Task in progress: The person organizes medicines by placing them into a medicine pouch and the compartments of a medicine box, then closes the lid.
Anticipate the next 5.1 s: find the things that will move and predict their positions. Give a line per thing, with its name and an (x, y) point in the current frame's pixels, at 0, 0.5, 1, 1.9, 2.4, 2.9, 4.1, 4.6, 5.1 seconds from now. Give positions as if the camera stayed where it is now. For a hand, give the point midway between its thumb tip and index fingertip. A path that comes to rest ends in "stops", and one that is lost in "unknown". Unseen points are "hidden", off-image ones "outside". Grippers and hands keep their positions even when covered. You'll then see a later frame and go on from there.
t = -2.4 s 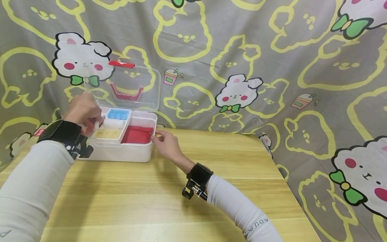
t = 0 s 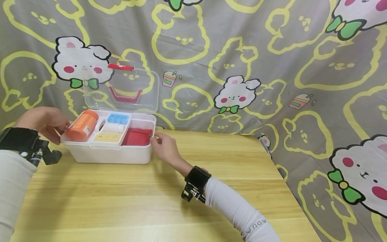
white compartment tray with medicines: (100, 128) (100, 128) (116, 130) (163, 134) (166, 136) (167, 140) stops
white medicine box with clear lid and red handle: (111, 141) (111, 141) (127, 142) (175, 146) (178, 147) (179, 152) stops
right hand: (151, 135) (151, 136) (168, 138) (213, 138) (215, 139) (218, 145) (219, 149) stops

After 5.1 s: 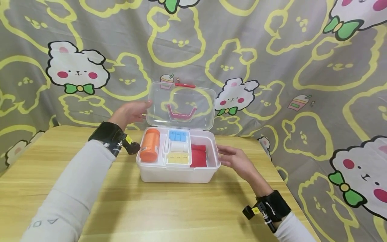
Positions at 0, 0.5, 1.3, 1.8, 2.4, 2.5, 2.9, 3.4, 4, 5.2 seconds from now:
left hand: (149, 103) (145, 96) (144, 101) (142, 111) (140, 128) (140, 128) (141, 131) (142, 136) (143, 143) (145, 145)
right hand: (218, 152) (218, 152) (223, 136) (222, 123) (198, 139) (197, 141) (197, 144) (196, 156) (195, 165) (194, 170)

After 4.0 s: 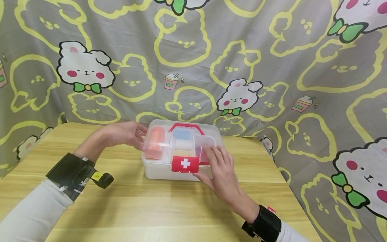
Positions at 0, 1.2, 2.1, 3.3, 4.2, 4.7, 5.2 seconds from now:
left hand: (149, 141) (150, 143) (153, 140) (163, 154) (168, 156) (176, 160) (175, 160)

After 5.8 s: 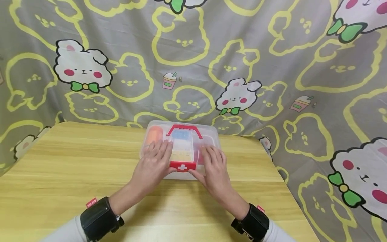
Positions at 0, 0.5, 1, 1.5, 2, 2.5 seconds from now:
left hand: (173, 159) (174, 159) (174, 157) (163, 132) (160, 128) unknown

